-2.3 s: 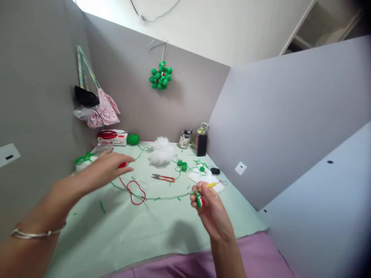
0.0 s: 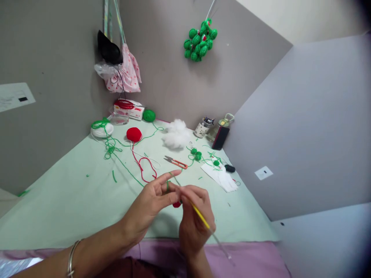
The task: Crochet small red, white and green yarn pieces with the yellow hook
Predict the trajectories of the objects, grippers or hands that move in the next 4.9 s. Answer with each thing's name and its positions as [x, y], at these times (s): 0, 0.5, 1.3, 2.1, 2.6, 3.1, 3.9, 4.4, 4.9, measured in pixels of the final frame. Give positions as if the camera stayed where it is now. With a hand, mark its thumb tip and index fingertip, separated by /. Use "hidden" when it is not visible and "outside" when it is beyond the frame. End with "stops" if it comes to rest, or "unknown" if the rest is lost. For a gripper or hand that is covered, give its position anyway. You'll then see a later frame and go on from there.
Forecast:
yellow crochet hook: [201, 216] [191, 225] [227, 206] [211, 176] [209, 171] [201, 175] [195, 175] [194, 197] [195, 211]
small red, white and green crochet piece: [177, 202] [176, 202] [172, 197] [185, 186] [174, 180] [172, 174] [176, 172] [174, 177] [184, 180]
left hand: [185, 190]/[180, 169] [183, 189]/[181, 173] [185, 190]/[185, 176] [189, 184]/[194, 169] [179, 178]/[180, 175] [173, 172]/[175, 169] [172, 169]/[175, 165] [177, 173]/[177, 163] [184, 176]/[185, 166]
right hand: [186, 195]/[182, 191] [184, 200]/[182, 191] [205, 196]/[197, 195] [196, 172]/[190, 170] [202, 167]/[196, 169] [191, 170]/[184, 173] [183, 172]/[183, 170] [181, 186]/[177, 179] [186, 191]/[185, 183]

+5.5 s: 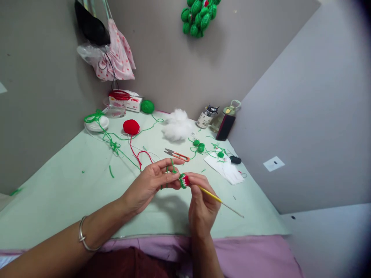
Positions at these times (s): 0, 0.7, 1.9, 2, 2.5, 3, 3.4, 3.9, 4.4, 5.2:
yellow crochet hook: [210, 195] [208, 184] [213, 189] [214, 189] [208, 174] [203, 156] [181, 144] [169, 93] [178, 118] [180, 158]
small red, white and green crochet piece: [184, 181] [187, 186] [185, 182] [183, 182] [178, 179] [180, 154] [162, 144] [143, 97] [158, 121] [164, 155]
orange thread snips: [177, 154] [177, 154] [177, 154] [177, 154] [177, 154] [176, 152] [176, 150] [175, 148] [161, 156] [169, 158]
left hand: [183, 173]/[185, 163] [186, 185]/[189, 167] [187, 186]/[183, 157] [186, 185]/[182, 158] [179, 180]/[188, 169] [184, 151]/[181, 156] [169, 136]/[162, 148] [149, 97]/[148, 105] [160, 119]/[160, 127] [168, 148]/[167, 154]
right hand: [192, 184]/[187, 181] [198, 182]/[190, 184] [197, 181]/[191, 180] [198, 180]/[192, 180] [203, 172]/[196, 176] [187, 150]/[182, 148] [174, 152]/[170, 143] [173, 149]/[173, 148] [154, 160]/[157, 160] [171, 152]/[165, 150]

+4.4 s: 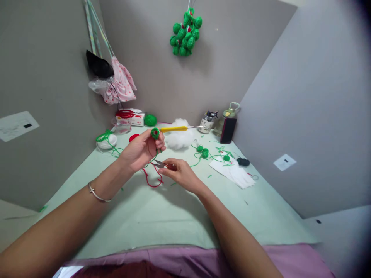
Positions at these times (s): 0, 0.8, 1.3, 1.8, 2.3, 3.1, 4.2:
yellow crochet hook: [173, 129] [180, 165] [185, 161] [185, 160] [187, 160] [181, 163] [181, 163]
small red, white and green crochet piece: [155, 134] [165, 164] [171, 164] [169, 161] [172, 163] [169, 168] [169, 168]
orange thread snips: [163, 165] [171, 166] [176, 167] hidden hidden hidden hidden
left hand: [158, 132]/[157, 139] [168, 157]/[168, 163] [173, 163]/[170, 163] [172, 162]/[165, 165] [152, 149]/[150, 151] [168, 165]/[166, 166] [167, 166]/[165, 165]
right hand: [157, 169]/[160, 169] [171, 161]/[166, 159] [175, 160]/[170, 156] [171, 161]/[173, 159] [174, 163]/[176, 159] [169, 167]/[173, 164] [171, 167]/[176, 165]

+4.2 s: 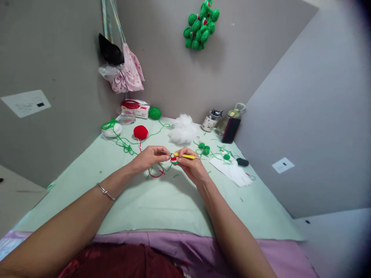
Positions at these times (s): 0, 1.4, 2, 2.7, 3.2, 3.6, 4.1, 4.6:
left hand: [172, 158]/[170, 157] [175, 156]/[173, 158] [167, 147]/[170, 148] [173, 156]/[174, 152] [172, 154]/[170, 153] [174, 156]/[173, 155] [172, 155]/[169, 155] [170, 151]/[167, 151]

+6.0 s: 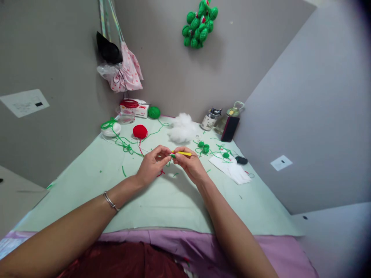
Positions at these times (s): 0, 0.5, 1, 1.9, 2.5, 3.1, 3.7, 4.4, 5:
left hand: [174, 158]/[171, 156] [172, 154]/[170, 155] [171, 160]/[170, 159] [167, 159]/[170, 161] [170, 156]/[168, 156] [169, 156]/[167, 154] [170, 154]/[168, 154] [167, 145]/[165, 150] [150, 127]/[149, 131]

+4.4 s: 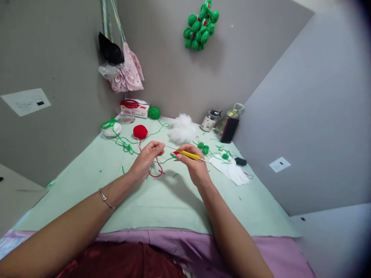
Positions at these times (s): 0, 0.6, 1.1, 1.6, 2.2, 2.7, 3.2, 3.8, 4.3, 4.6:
yellow crochet hook: [190, 155] [189, 157] [196, 158] [195, 160] [186, 176] [194, 174] [185, 188] [190, 185] [192, 186] [194, 180]
left hand: [167, 145]/[166, 151] [150, 128]/[150, 131] [155, 131]/[161, 141] [177, 156]/[180, 149] [178, 155]/[178, 145] [176, 154]/[176, 144] [175, 154]/[171, 137] [169, 153]/[171, 142] [170, 154]/[171, 139] [169, 155]/[171, 144]
right hand: [176, 155]/[179, 152] [175, 157]/[178, 154] [179, 161]/[183, 156] [178, 158]/[181, 157] [179, 162]/[171, 154] [180, 162]/[171, 156] [177, 167]/[170, 159] [178, 170]/[171, 160] [179, 169]/[172, 162] [180, 167]/[172, 162]

